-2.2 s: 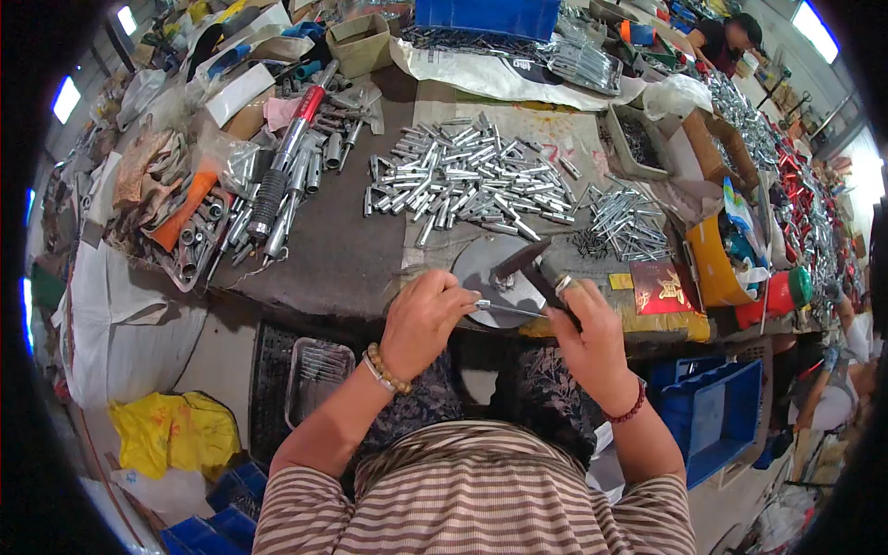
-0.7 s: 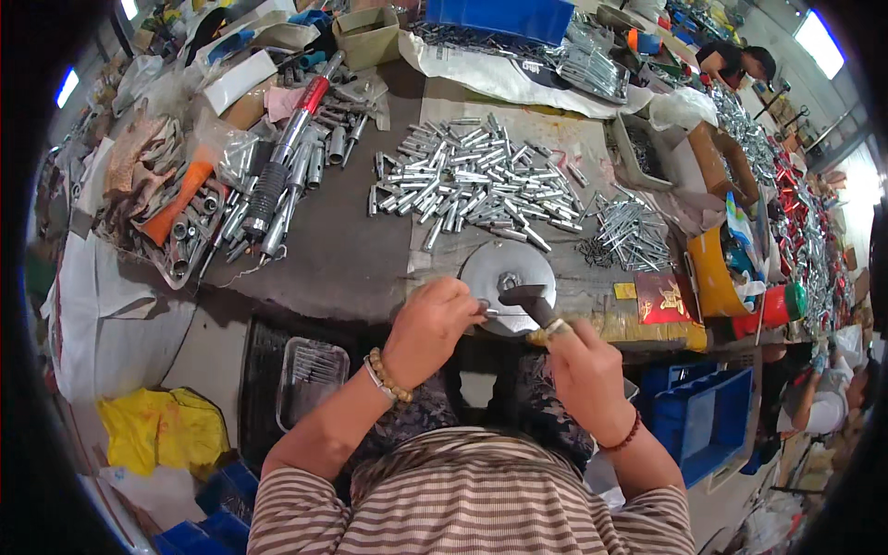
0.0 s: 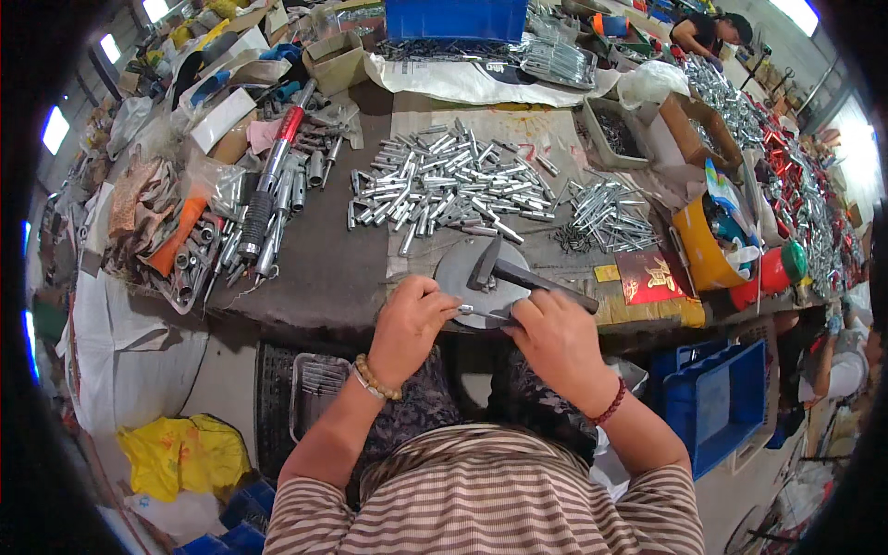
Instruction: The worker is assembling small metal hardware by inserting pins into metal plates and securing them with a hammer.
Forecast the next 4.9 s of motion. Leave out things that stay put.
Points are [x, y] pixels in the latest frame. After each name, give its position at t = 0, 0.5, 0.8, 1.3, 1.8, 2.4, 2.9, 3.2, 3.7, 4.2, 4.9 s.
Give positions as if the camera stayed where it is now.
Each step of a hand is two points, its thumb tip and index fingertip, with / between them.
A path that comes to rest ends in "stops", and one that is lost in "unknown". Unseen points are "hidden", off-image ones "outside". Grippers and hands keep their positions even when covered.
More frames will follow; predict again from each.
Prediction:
silver socket with hinged rod: [472, 309] [469, 324] [450, 334] hidden hidden hidden hidden hidden hidden hidden hidden
silver metal socket: hidden hidden hidden hidden hidden [396, 238] [370, 260] [378, 261] [377, 262] [370, 257] [373, 236]
left hand: [452, 315]/[453, 306] [451, 327]/[434, 293] [437, 338]/[414, 305] [332, 409]/[325, 405] [324, 393]/[320, 390] [394, 253]/[384, 233] [374, 263]/[366, 238] [376, 262]/[367, 240] [375, 265]/[364, 241] [376, 260]/[358, 237] [376, 245]/[365, 226]
right hand: [516, 329]/[523, 319] [482, 373]/[494, 367] [480, 382]/[486, 367] [527, 311]/[521, 297] [531, 319]/[531, 311] [496, 333]/[501, 321] [616, 224]/[624, 209] [580, 196]/[586, 187] [587, 219]/[595, 214] [556, 179]/[560, 164] [618, 207]/[622, 202]

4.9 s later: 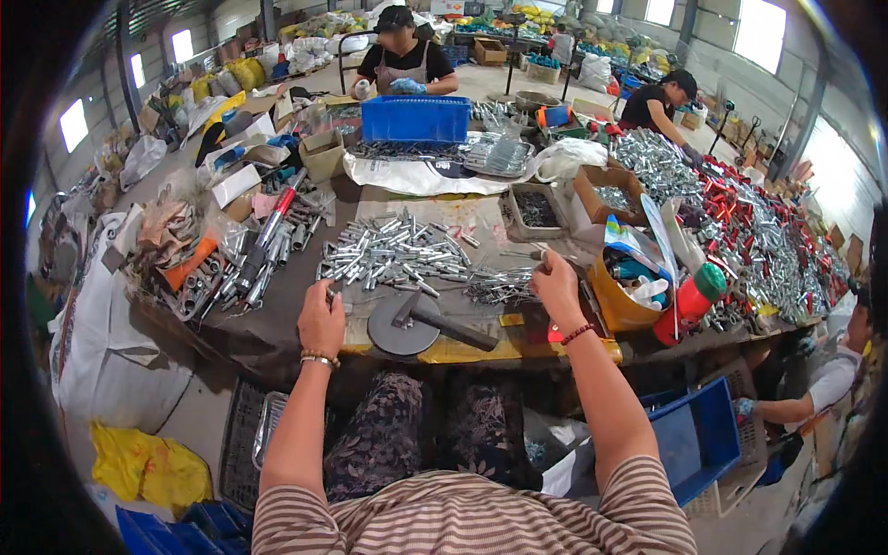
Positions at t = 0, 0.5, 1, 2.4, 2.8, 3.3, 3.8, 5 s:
silver metal socket: [334, 290] [344, 284] [343, 290] [388, 343] [390, 344] [386, 345] [391, 344] [393, 342]
thin metal rod: hidden [536, 293] [423, 335] [409, 347] [408, 347] [417, 350] [421, 348] hidden
left hand: [337, 297]/[329, 282] [342, 295]/[335, 283] [345, 297]/[339, 288] [381, 347]/[381, 339] [380, 347]/[383, 339] [377, 350]/[381, 342] [383, 347]/[384, 339] [385, 347]/[385, 339]
right hand: [536, 270]/[540, 266] [525, 306]/[531, 297] [447, 335]/[444, 336] [427, 356]/[427, 343] [420, 353]/[422, 342] [492, 324]/[498, 315] [470, 315]/[475, 310] [406, 341]/[402, 331]

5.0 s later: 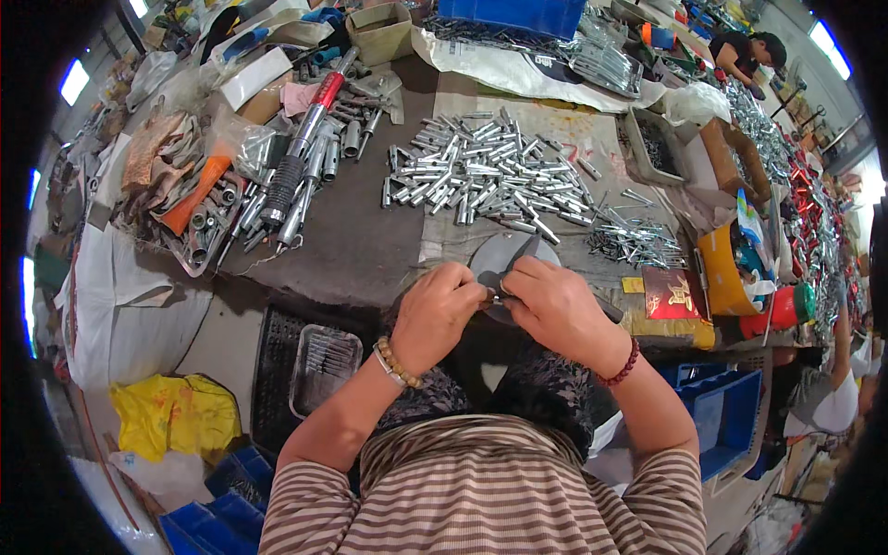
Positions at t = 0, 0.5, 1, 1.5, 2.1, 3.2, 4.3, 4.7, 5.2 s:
dark-handled hammer: [527, 255] [536, 266] [546, 274] [530, 299] [550, 270] [550, 290] [566, 267] stops
silver metal socket: [490, 298] [490, 300] [489, 300] [485, 300] [488, 304] [486, 307] [467, 307] hidden hidden
thin metal rod: hidden [526, 310] [523, 310] [523, 310] [523, 310] [522, 309] [483, 349] hidden hidden
left hand: [478, 304]/[480, 295] [479, 304]/[482, 296] [475, 304]/[479, 294] [472, 303]/[476, 295] [473, 306]/[480, 298] [474, 308]/[475, 301] [469, 328]/[441, 292] [336, 371]/[324, 364] [330, 372]/[320, 372]
right hand: [511, 303]/[509, 291] [545, 296]/[547, 283] [559, 295]/[566, 274] [549, 329]/[542, 312] [567, 304]/[573, 282] [553, 323]/[556, 302] [501, 375]/[506, 359] [547, 321]/[542, 306] [555, 318]/[550, 307]

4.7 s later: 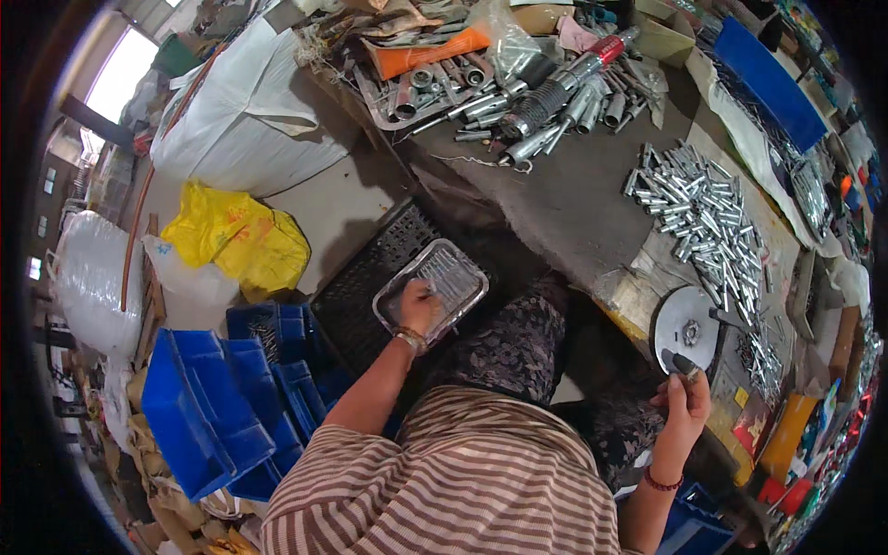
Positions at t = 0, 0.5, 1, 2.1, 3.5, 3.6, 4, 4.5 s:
silver metal socket: hidden hidden hidden [635, 314] [646, 334] stops
left hand: [438, 294]/[429, 281] [423, 288]/[413, 282] [562, 201]/[561, 178] [635, 315]/[642, 305] [635, 334]/[646, 326] stops
right hand: [672, 379]/[675, 364] [677, 381]/[679, 368] [656, 378]/[654, 371] [747, 386]/[749, 385] [676, 381]/[681, 369] [677, 381]/[680, 369] [680, 379]/[683, 366] [674, 372]/[677, 362]

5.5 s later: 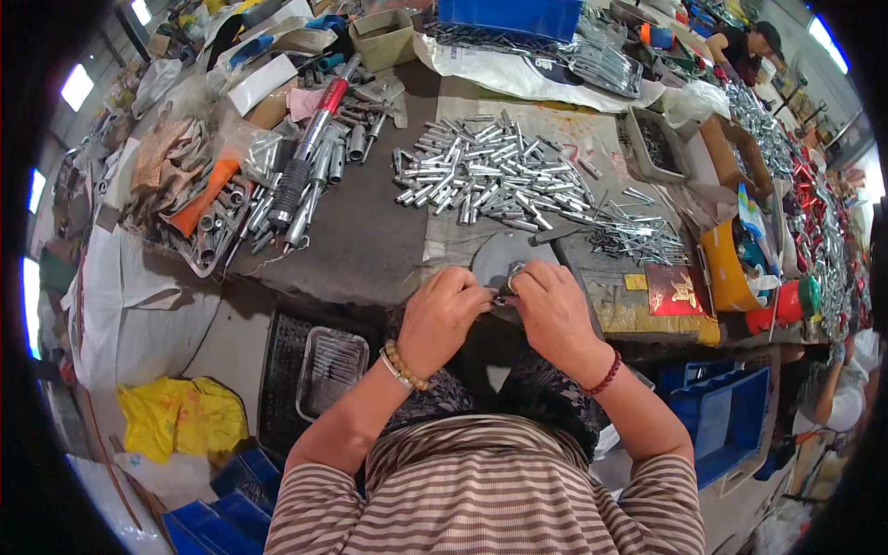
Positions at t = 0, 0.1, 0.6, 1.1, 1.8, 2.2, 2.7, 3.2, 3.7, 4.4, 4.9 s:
dark-handled hammer: [561, 254] [561, 254] [561, 254] [573, 269] [553, 278] stops
silver metal socket: [494, 301] [494, 297] [491, 296] [495, 301] [495, 302] [486, 298] [471, 303] hidden hidden hidden hidden
thin metal rod: hidden hidden hidden [534, 306] [530, 305] [511, 333] [487, 347] hidden hidden hidden hidden
left hand: [484, 308]/[484, 297] [481, 305]/[483, 297] [478, 303]/[482, 295] [484, 306]/[489, 294] [483, 308]/[486, 295] [475, 307]/[473, 275] [477, 325]/[453, 290] [346, 383]/[335, 378] [330, 387]/[320, 384] [497, 224]/[500, 203] [467, 228]/[472, 219]
right hand: [516, 301]/[515, 290] [516, 304]/[513, 295] [507, 310]/[508, 302] [583, 300]/[592, 284] [565, 312]/[564, 288] [525, 356]/[539, 347] [496, 375]/[508, 365] [548, 316]/[544, 300] [550, 315]/[553, 313] [528, 348]/[529, 349] [565, 362]/[570, 364]

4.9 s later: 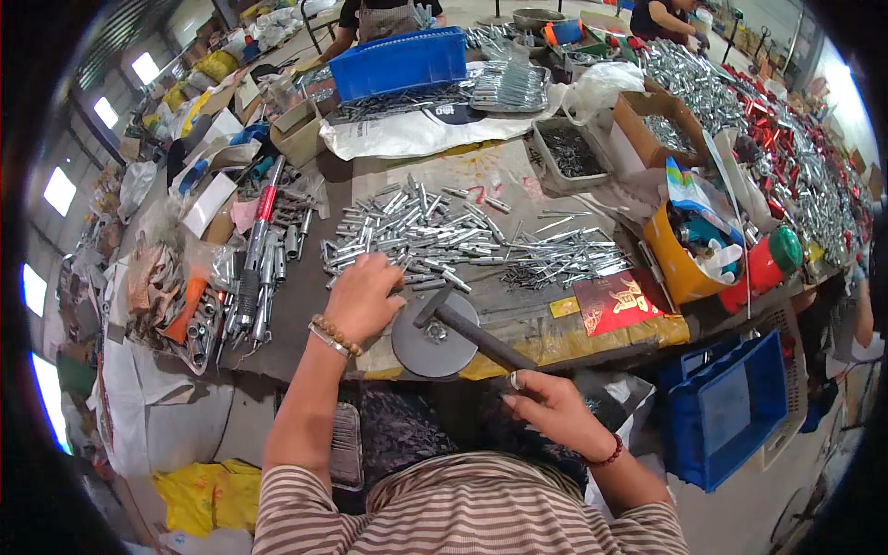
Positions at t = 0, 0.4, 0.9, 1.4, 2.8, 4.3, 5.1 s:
silver metal socket: hidden hidden [405, 302] [419, 349] [423, 361] stops
thin metal rod: hidden hidden hidden hidden [442, 360] hidden [462, 359]
left hand: [394, 296]/[397, 287] [449, 283]/[456, 278] [419, 308]/[415, 285] [415, 353]/[412, 348] [413, 366]/[414, 357] stops
right hand: [506, 401]/[515, 401] [507, 406]/[510, 392] [578, 279]/[578, 273] [563, 300]/[559, 299] [459, 364]/[456, 356] [445, 360]/[443, 354] [498, 375]/[491, 359]

